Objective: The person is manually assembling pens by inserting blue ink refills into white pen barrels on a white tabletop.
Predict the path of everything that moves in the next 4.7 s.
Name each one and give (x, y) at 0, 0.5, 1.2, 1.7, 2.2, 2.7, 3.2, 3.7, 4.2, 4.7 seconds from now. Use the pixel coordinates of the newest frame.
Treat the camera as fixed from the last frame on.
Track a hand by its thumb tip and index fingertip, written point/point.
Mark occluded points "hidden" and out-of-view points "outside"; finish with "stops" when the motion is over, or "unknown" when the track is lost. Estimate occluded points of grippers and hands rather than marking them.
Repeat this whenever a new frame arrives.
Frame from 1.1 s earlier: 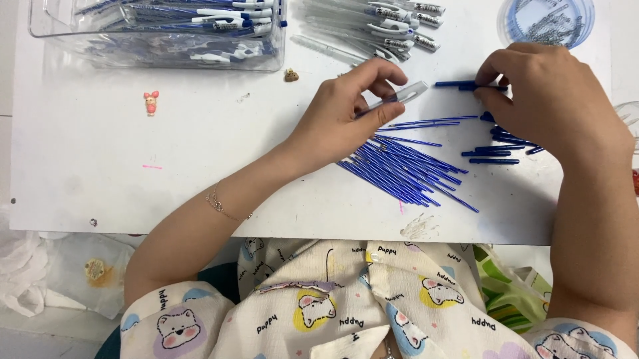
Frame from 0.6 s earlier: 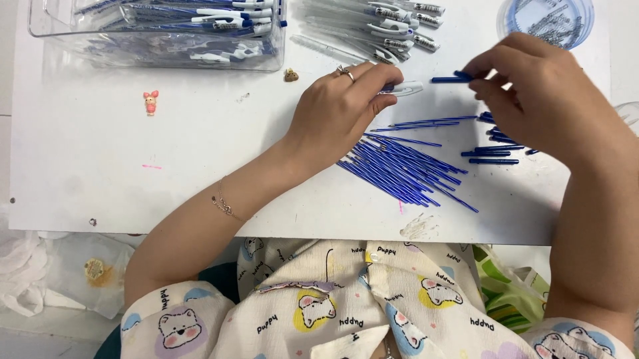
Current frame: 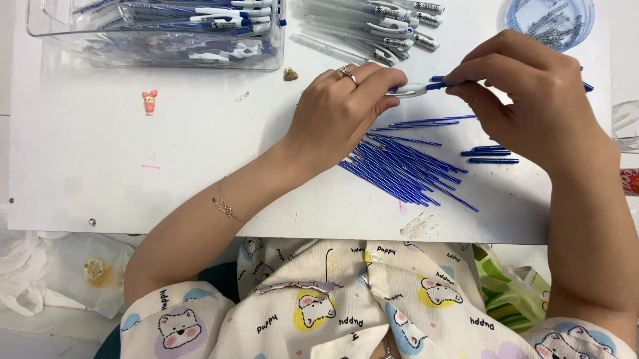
clear pen barrel with white clip: (401, 91) (408, 100) (414, 97) (355, 54) (296, 10) hidden hidden hidden hidden hidden
thin blue ink refill: (432, 120) (432, 120) (432, 120) (432, 120) (432, 120) (432, 120) (432, 120) (432, 120) (430, 122) (452, 106)
left hand: (397, 94)/(398, 82) (403, 101)/(403, 92) (400, 88)/(404, 94) unknown
right hand: (452, 79)/(453, 79) (434, 95)/(434, 82) (444, 88)/(450, 91) (479, 56)/(488, 36) (539, 30)/(536, 18) (534, 27)/(542, 16) (524, 30)/(513, 15) (433, 118)/(429, 112) (445, 128)/(439, 126) (466, 113)/(467, 111)

